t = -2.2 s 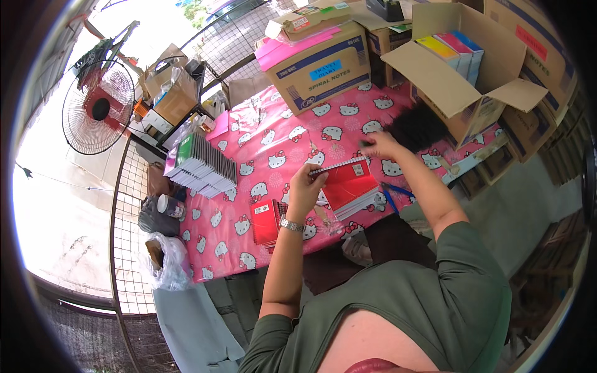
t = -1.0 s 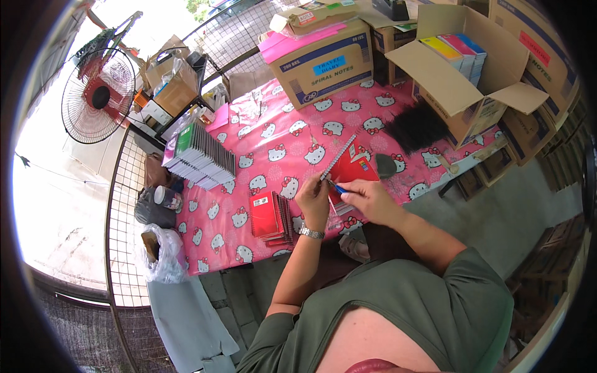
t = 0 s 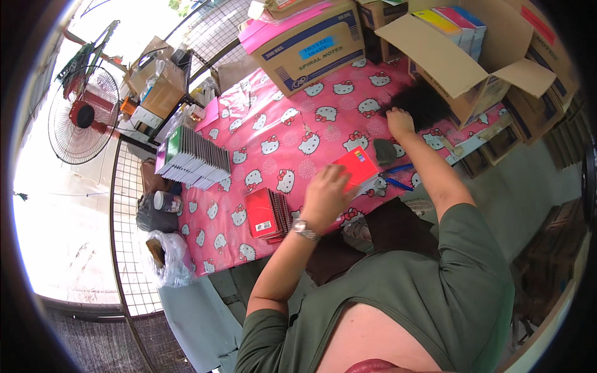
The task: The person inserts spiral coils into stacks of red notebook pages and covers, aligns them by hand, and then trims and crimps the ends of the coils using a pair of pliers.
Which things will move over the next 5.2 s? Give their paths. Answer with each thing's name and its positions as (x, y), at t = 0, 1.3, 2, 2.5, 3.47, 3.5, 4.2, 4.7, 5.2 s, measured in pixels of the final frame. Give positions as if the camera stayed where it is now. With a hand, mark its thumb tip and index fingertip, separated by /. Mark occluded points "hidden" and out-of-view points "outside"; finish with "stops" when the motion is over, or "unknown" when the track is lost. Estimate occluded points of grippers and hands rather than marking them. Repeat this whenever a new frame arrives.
blue-handled pliers: (394, 176) (394, 176) (394, 176) (394, 176) (394, 176) (394, 176) (382, 168) (349, 186) (395, 182)
dark green rubber pad: (384, 152) hidden (366, 149) (353, 150) (332, 149) (335, 147) (380, 162) stops
red notebook: (353, 171) (345, 169) (339, 172) (338, 173) (338, 169) (340, 168) (340, 149) (326, 159) (258, 213)
black spiral coil: (392, 111) (372, 150) (372, 167) (361, 166) (343, 159) (345, 157) (341, 143) (328, 154) (272, 210)
left hand: (350, 186)/(348, 174) (354, 161)/(350, 150) (348, 171)/(336, 158) (351, 173)/(336, 157) (325, 164)/(319, 156) (325, 163)/(319, 156) (328, 165)/(323, 155) (305, 176)/(303, 167) (249, 228)/(242, 228)
right hand: (390, 118)/(392, 115) (363, 157)/(364, 145) (370, 150)/(352, 149) (359, 162)/(344, 155) (341, 146)/(335, 146) (341, 150)/(338, 148) (378, 183)/(379, 153) (355, 190)/(345, 177) (393, 158)/(395, 149)

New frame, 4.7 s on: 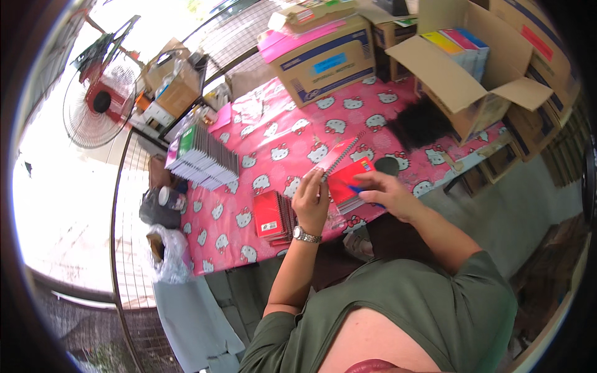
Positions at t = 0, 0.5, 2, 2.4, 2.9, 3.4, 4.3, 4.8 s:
blue-handled pliers: (357, 189) (400, 189) stops
dark green rubber pad: (386, 166) (386, 166) (386, 166) (386, 166) (383, 170) (382, 172) (368, 159) (351, 157)
red notebook: (339, 161) (265, 213) stops
black spiral coil: (340, 159) (279, 212) stops
black spiral coil: hidden hidden (381, 161) (383, 163) (379, 169) (396, 176) (377, 173) (360, 170)
left hand: (316, 178)/(315, 169) (255, 228)/(247, 226) (353, 171)/(353, 163) (361, 170)/(357, 160) (364, 176)/(363, 166) (365, 179)/(362, 172) (360, 181)/(348, 166) (341, 172)/(336, 161)
right hand: (362, 194)/(354, 181) (399, 171)/(400, 162) (381, 163)/(375, 158) (383, 171)/(375, 163) (376, 163)/(364, 151) (383, 179)/(378, 164) (368, 164)/(356, 160) (357, 162)/(345, 158)

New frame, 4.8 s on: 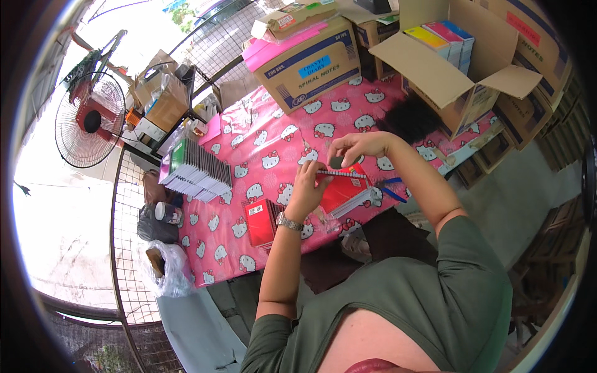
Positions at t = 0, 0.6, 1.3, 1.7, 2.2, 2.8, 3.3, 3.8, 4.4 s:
blue-handled pliers: (388, 187) (388, 187) (388, 187) (388, 187) (388, 187) (385, 191) (335, 195) (347, 200) (402, 188)
dark green rubber pad: (337, 162) (375, 157) hidden hidden hidden (367, 162) stops
red notebook: (339, 184) (345, 177) (330, 178) (331, 181) (332, 180) (339, 178) (340, 168) (327, 174) (264, 223)
black spiral coil: (347, 174) (341, 161) (321, 171) (317, 176) (321, 178) (331, 163) (331, 162) (328, 169) hidden
left hand: (329, 178)/(323, 167) (327, 172)/(323, 165) (320, 179)/(308, 166) (318, 178)/(304, 166) (322, 182)/(308, 173) (319, 177)/(315, 176) (316, 183)/(313, 177) (301, 187)/(299, 181) (272, 189)/(263, 178)
right hand: (344, 166)/(332, 163) (360, 150)/(362, 144) (325, 174)/(324, 164) (329, 169)/(324, 167) (328, 171)/(322, 171) (390, 197)/(386, 179) (342, 206)/(335, 179) (346, 205)/(335, 190) (388, 141)/(390, 132)

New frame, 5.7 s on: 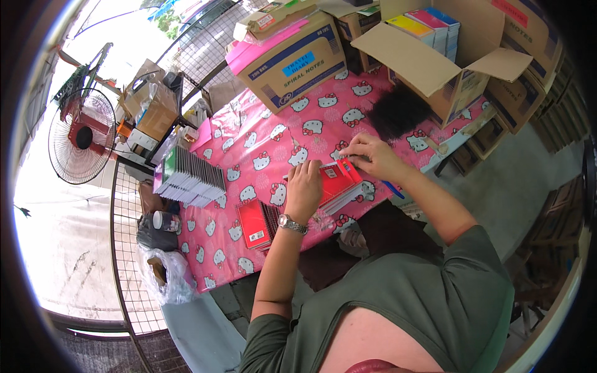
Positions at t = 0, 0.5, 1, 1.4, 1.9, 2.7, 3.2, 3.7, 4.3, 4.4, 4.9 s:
blue-handled pliers: (393, 188) (393, 188) (393, 188) (393, 188) (393, 188) (393, 188) (393, 188) (385, 179) (315, 196) (311, 197) (320, 200)
dark green rubber pad: (356, 157) (356, 157) (361, 153) (348, 162) (342, 162) (325, 162) (322, 158) (359, 149) stops
red notebook: (326, 179) (323, 177) (327, 175) (324, 182) (327, 181) (328, 183) (328, 182) (327, 177) (327, 170) (328, 169) (313, 173)
black spiral coil: (355, 157) (351, 155) (368, 170) (355, 179) (349, 177) (336, 174) (336, 172) (318, 161) (320, 161) (320, 161) (310, 165)
left hand: (320, 171)/(320, 164) (336, 170)/(334, 160) (339, 173)/(338, 166) (334, 183)/(326, 173) (339, 183)/(328, 170) (315, 178)/(308, 168) (315, 177)/(307, 166) (304, 177)/(301, 175) (306, 182)/(303, 176) (305, 185)/(302, 176) (299, 189)/(297, 183)
right hand: (351, 161)/(342, 155) (349, 161)/(339, 147) (357, 158)/(350, 150) (355, 167)/(335, 162) (350, 170)/(337, 162) (333, 165)/(321, 163) (328, 159)/(313, 162) (385, 185)/(388, 161) (327, 203)/(321, 178) (326, 203)/(318, 180) (329, 200)/(324, 185)

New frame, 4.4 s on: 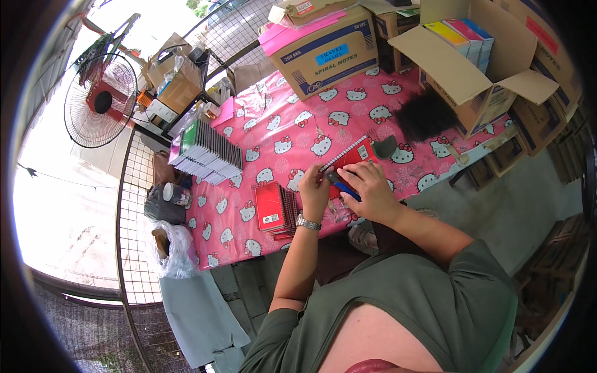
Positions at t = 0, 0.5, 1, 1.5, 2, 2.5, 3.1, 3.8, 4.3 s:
blue-handled pliers: (341, 184) (351, 188) (418, 174) stops
dark green rubber pad: (385, 146) (385, 146) (385, 146) (385, 146) (385, 146) (385, 146) (373, 137) (371, 158) (353, 155)
red notebook: (352, 161) (338, 162) (267, 203) stops
red notebook: hidden (356, 174) (356, 174) (356, 173) (342, 171) (345, 172) (344, 174) (348, 176) (354, 176)
black spiral coil: (345, 152) (336, 154) (278, 202) stops
black spiral coil: hidden hidden hidden (405, 113) (375, 158) (377, 157) (382, 167) (375, 172) (365, 168)
left hand: (326, 174)/(324, 165) (320, 177)/(319, 171) (259, 215)/(250, 212) (360, 194)/(361, 185) (353, 167)/(349, 160) (361, 168)/(360, 157) (354, 170)/(346, 160) (360, 176)/(348, 161) (344, 171)/(335, 158)
right hand: (346, 195)/(343, 170) (350, 192)/(346, 176) (403, 132)/(406, 124) (407, 119)/(403, 113) (376, 161)/(370, 154) (376, 160)/(369, 149) (374, 145)/(369, 135) (377, 164)/(357, 156) (365, 158)/(347, 154)

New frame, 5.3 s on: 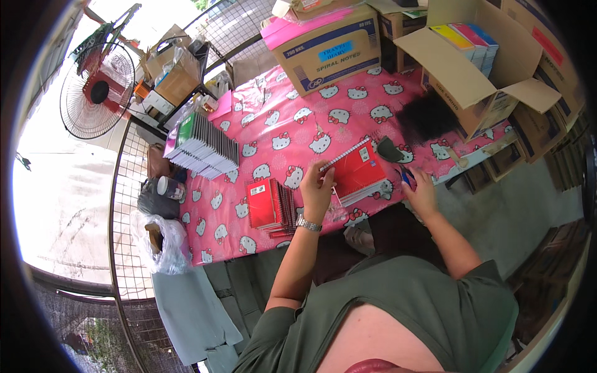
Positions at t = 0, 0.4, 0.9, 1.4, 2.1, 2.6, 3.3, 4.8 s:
blue-handled pliers: (407, 176) (352, 187) (392, 168) (416, 180) stops
dark green rubber pad: (389, 149) (389, 149) (389, 149) (389, 149) (389, 149) (390, 147) (391, 146) (367, 156)
red notebook: (354, 168) (356, 162) (308, 165) (270, 198) stops
red notebook: hidden hidden (360, 174) (360, 174) (353, 173) (347, 169) (351, 168) (347, 174)
black spiral coil: (345, 153) (348, 155) (308, 164) (297, 177) (282, 196) stops
black spiral coil: hidden hidden hidden (403, 122) (384, 155) (379, 157) (398, 161) (373, 171)
left hand: (331, 166)/(328, 164) (329, 173)/(328, 167) (285, 173)/(285, 165) (294, 170)/(290, 156) (350, 177)/(351, 168) (357, 163)/(351, 156) (367, 169)/(365, 163) (357, 175)/(346, 160)
right hand: (401, 186)/(409, 167) (348, 198)/(348, 174) (385, 182)/(386, 163) (399, 129)/(401, 122) (383, 157)/(378, 151) (376, 160)/(371, 153) (381, 149)/(387, 145) (382, 158)/(359, 149)

